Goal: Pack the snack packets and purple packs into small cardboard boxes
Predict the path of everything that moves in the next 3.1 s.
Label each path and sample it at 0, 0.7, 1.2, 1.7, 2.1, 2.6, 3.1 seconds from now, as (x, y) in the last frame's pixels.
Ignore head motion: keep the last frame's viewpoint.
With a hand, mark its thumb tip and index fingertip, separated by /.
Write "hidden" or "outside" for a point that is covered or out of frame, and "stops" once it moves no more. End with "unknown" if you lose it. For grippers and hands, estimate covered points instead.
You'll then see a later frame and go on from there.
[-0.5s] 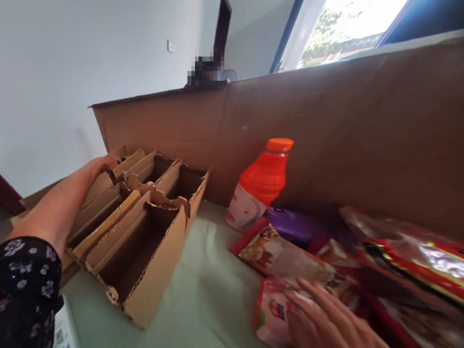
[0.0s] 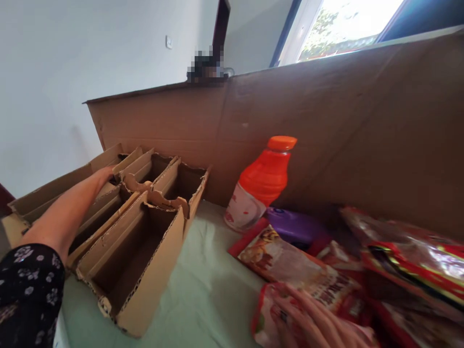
purple tissue pack: hidden (112, 120) hidden hidden outside outside outside
left hand: (134, 166)/(130, 164) (105, 111)/(87, 104) unknown

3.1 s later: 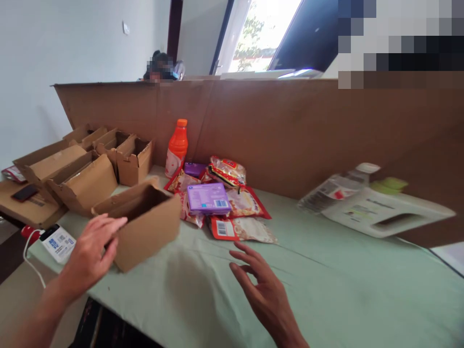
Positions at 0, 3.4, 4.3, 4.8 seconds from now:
purple tissue pack: (208, 198) (250, 194) (190, 242) (200, 246)
small cardboard box: (139, 224) (202, 253) (207, 248) (207, 231)
left hand: (114, 234)/(127, 219) (161, 264)/(152, 239) (159, 263)/(155, 243) (158, 253)/(145, 223)
right hand: (231, 261)/(227, 254) (235, 221)/(246, 168) (195, 256)/(183, 229) (271, 283)/(261, 245)

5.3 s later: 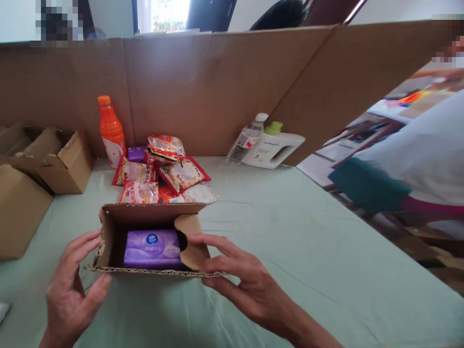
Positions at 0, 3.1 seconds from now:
left hand: (103, 264)/(100, 241) (152, 271)/(157, 253)

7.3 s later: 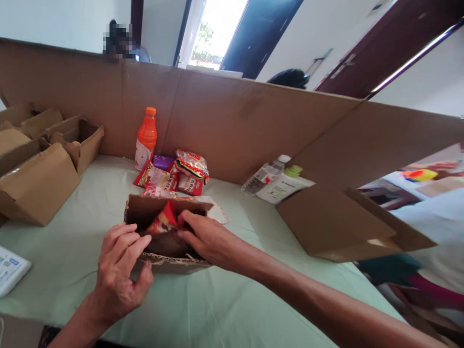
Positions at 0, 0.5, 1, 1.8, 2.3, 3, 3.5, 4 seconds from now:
small cardboard box: (168, 235) (165, 229) (176, 231) (176, 229) (175, 224) (177, 225) (179, 220) (173, 222)
red-edged snack packet: (164, 221) (161, 227) (152, 227) (160, 219) (160, 219) (160, 219) (160, 219) hidden
left hand: (142, 254)/(153, 239) (145, 253)/(156, 241) (144, 256)/(156, 243) (133, 259)/(125, 231) (133, 238)/(120, 205) (130, 226)/(119, 202) (133, 226)/(135, 212) (135, 227)/(136, 212)
right hand: (181, 229)/(180, 231) (171, 235)/(170, 236) (163, 231)/(163, 235) (234, 261)/(229, 228) (206, 244)/(219, 209) (209, 233)/(214, 200) (196, 200)/(188, 186) (194, 242)/(183, 222)

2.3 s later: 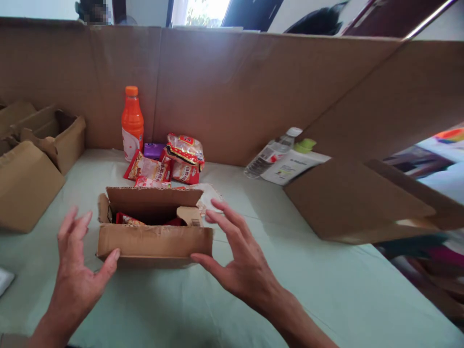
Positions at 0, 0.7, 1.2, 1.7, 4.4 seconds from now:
small cardboard box: (154, 229) (157, 232) (159, 226) (153, 230) (388, 250)
small cardboard box: (25, 187) (25, 187) (25, 187) (25, 187) (9, 193)
left hand: (112, 247)/(88, 213) (107, 234)/(93, 207) (109, 234)/(110, 218) (114, 233)/(114, 216) outside
right hand: (195, 248)/(207, 208) (198, 234)/(202, 196) (180, 197)/(173, 180) (182, 246)/(170, 222) (209, 269)/(202, 261)

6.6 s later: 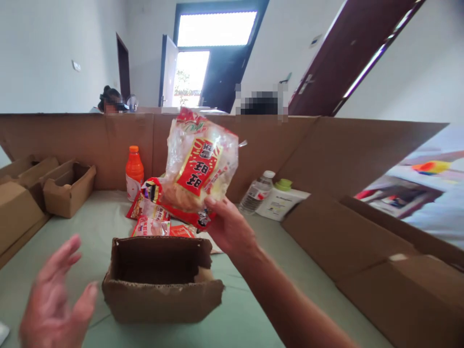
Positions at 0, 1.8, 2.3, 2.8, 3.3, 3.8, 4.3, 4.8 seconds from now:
small cardboard box: (161, 280) (151, 290) (153, 288) (160, 281) (156, 277) (167, 279) (167, 281) (169, 282)
large red and clear rice cracker bag: (196, 169) (156, 267) (146, 273) (147, 273) (148, 274) (168, 284) stops
left hand: (95, 272)/(67, 235) (107, 294)/(112, 285) (101, 299)/(114, 278) (108, 285)/(117, 271) (99, 300)/(99, 273) (118, 295)/(126, 283) (117, 298)/(124, 295) (127, 276)/(130, 266)
right hand: (203, 196)/(201, 186) (188, 280)/(195, 279) (188, 276)/(172, 286) unknown

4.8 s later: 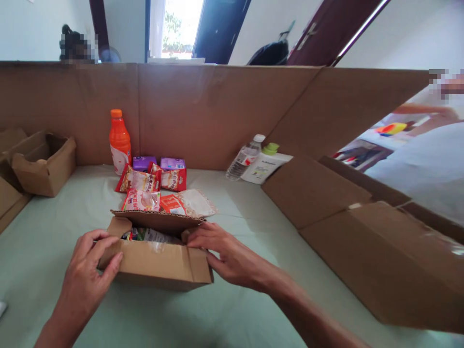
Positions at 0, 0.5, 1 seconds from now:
left hand: (115, 252)/(118, 242) (116, 253)/(127, 235) (121, 258)/(132, 241)
right hand: (206, 253)/(188, 255) (186, 289)/(180, 241) (186, 293)/(159, 237)

